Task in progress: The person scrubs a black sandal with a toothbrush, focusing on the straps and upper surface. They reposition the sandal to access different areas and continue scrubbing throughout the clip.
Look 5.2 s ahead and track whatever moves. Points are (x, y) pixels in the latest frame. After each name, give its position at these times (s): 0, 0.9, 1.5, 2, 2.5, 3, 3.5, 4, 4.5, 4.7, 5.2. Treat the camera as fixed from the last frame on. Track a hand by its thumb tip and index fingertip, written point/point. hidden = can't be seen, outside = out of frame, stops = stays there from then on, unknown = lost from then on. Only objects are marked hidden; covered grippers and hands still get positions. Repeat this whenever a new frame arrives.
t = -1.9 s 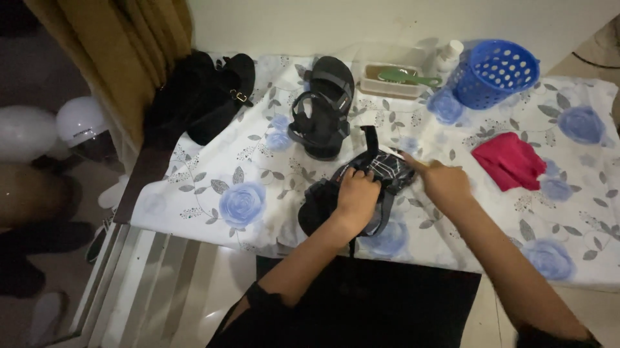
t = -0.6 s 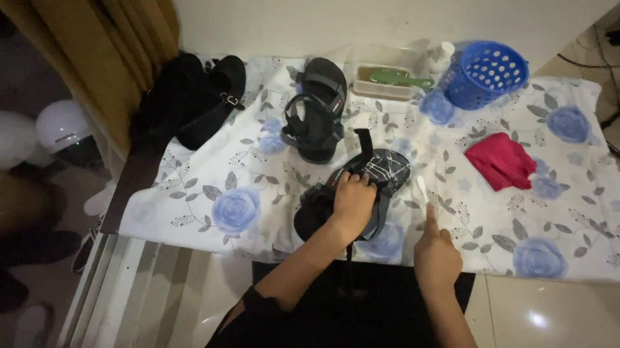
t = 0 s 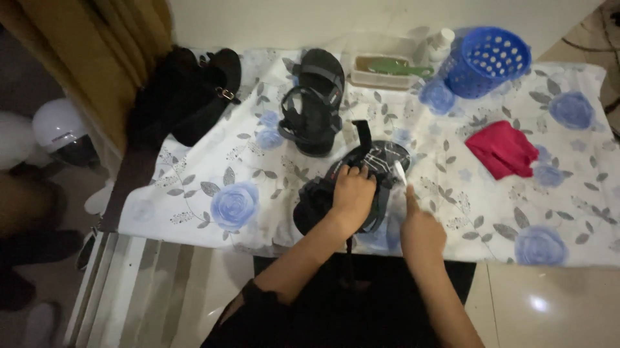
white and yellow toothbrush: (407, 186) (423, 174) (387, 168) (384, 158) (394, 177) (394, 187) (383, 173) (380, 164) (382, 178) (398, 181) (444, 186)
left hand: (368, 184)/(374, 179) (367, 185)/(371, 183) (368, 186)/(372, 183) (369, 189)/(369, 189) (373, 198)/(367, 194) (372, 200)/(366, 195) (370, 196)/(363, 194) (368, 199)/(361, 194) (367, 197)/(360, 189) (368, 199)/(361, 189) (365, 158)/(373, 151)
right hand: (417, 218)/(409, 186) (433, 203)/(424, 177) (399, 190)/(387, 166) (393, 180)/(385, 155) (399, 198)/(390, 172) (407, 213)/(395, 189) (400, 194)/(385, 176) (396, 187)/(380, 168) (398, 199)/(380, 183) (421, 202)/(398, 180) (449, 209)/(447, 186)

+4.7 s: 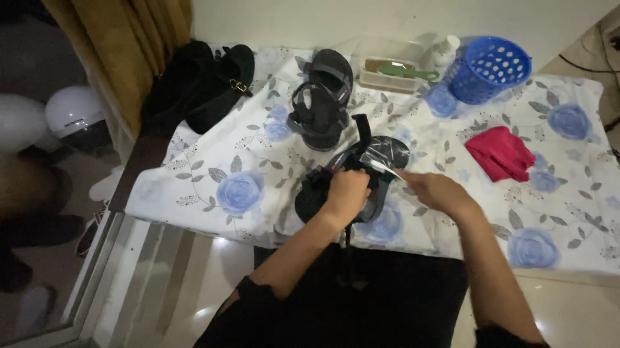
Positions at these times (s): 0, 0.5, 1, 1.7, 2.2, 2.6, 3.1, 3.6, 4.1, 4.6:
black sandal with loose straps: (351, 181) (355, 184) (352, 184) (394, 174) (392, 173) stops
white and yellow toothbrush: (397, 174) (441, 181) (440, 196) (460, 184) (419, 64) (390, 65) (410, 95) (366, 193) (361, 184) (355, 189)
left hand: (367, 192)/(361, 182) (367, 152)/(374, 145) (365, 146)/(359, 141) (370, 144)/(353, 155) (367, 160)/(354, 151) (358, 165)/(349, 146) (348, 165)/(348, 177) (327, 191)/(331, 179) (324, 185)/(329, 180) (319, 185)/(321, 179)
right hand: (418, 195)/(397, 174) (445, 203)/(443, 181) (434, 221)/(443, 198) (460, 210)/(467, 191) (426, 83)/(421, 70) (404, 70)/(405, 71) (422, 122)/(420, 105) (373, 220)/(372, 206) (370, 212)/(366, 197) (363, 218)/(362, 204)

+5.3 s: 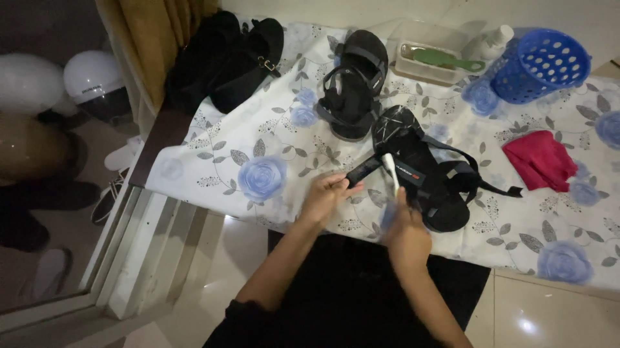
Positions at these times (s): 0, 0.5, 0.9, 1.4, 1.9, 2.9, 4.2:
white and yellow toothbrush: (395, 182) (387, 186) (398, 176) (391, 181) (380, 180) (385, 178) (371, 205)
left hand: (348, 178)/(349, 174) (348, 181)/(349, 175) (349, 183)/(348, 175) (352, 182)/(353, 176) (352, 177)/(345, 172) (362, 183)/(355, 167) (361, 173)/(357, 171)
right hand: (399, 215)/(401, 190) (399, 217)/(396, 205) (409, 212)/(402, 183) (403, 212)/(394, 187) (387, 218)/(384, 190) (377, 224)/(390, 187) (374, 236)/(374, 210)

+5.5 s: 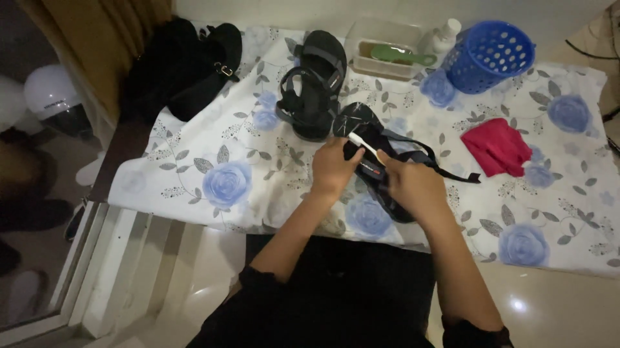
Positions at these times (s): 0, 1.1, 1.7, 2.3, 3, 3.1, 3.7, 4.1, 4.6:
black sandal with loose straps: (381, 161) (384, 171) (379, 173) (376, 175) (381, 174) (388, 178) (416, 195) (416, 193) (410, 199)
white and yellow toothbrush: (374, 152) (376, 172) (380, 154) (379, 155) (390, 157) (399, 162) (431, 178) (436, 179) (397, 49)
left hand: (365, 149)/(349, 142) (357, 167)/(347, 145) (353, 166)/(345, 147) (352, 166)/(345, 146) (356, 163)/(355, 146) (363, 162)/(364, 144) (392, 167)/(393, 144) (394, 167)/(395, 146) (391, 167)/(392, 153)
right hand: (390, 173)/(384, 165) (389, 191)/(380, 180) (388, 175)/(384, 158) (388, 176)/(384, 158) (399, 173)/(391, 160) (407, 184)/(403, 167) (439, 205)/(434, 188) (445, 209)/(441, 183) (409, 72)/(405, 55)

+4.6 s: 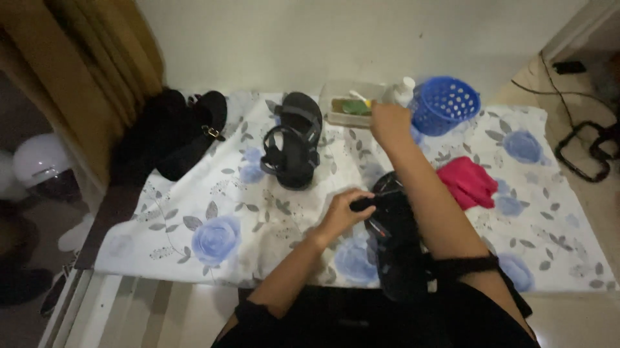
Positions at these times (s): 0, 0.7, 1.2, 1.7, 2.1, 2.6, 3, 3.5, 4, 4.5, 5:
white and yellow toothbrush: (367, 102) (372, 114) (414, 216) (407, 217) (431, 215) (420, 204) (398, 215) (396, 217) (421, 211) (392, 217) (421, 208)
right hand: (380, 120)/(375, 105) (383, 136)/(378, 119) (423, 241)/(422, 225) (416, 244)/(421, 241) (437, 235)/(436, 215) (425, 229)/(423, 224) (408, 237)/(400, 220) (408, 242)/(403, 226) (429, 235)/(427, 223) (401, 238)/(397, 229) (428, 234)/(428, 219)

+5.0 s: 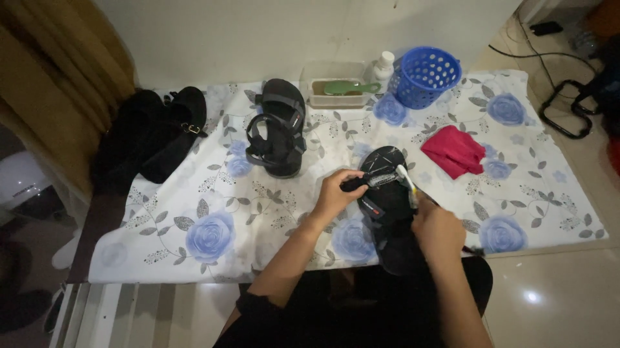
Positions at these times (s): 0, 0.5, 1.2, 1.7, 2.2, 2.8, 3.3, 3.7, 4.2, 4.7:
white and yellow toothbrush: (413, 189) (393, 201) (395, 198) (388, 200) (412, 190) (417, 191) (404, 188) (429, 184) (435, 226) (415, 195)
left hand: (369, 186)/(364, 173) (367, 187)/(364, 173) (368, 187)/(364, 173) (369, 188)/(364, 175) (368, 188)/(364, 174) (369, 188)/(364, 171) (368, 189)/(364, 173) (375, 178)/(372, 161) (385, 226)/(384, 206) (357, 217)/(378, 210)
right hand: (422, 214)/(421, 199) (407, 222)/(399, 210) (410, 222)/(404, 213) (402, 225)/(394, 210) (421, 216)/(418, 196) (422, 221)/(426, 206) (412, 209)/(404, 197) (438, 208)/(436, 190) (449, 249)/(446, 233) (428, 211)/(421, 201)

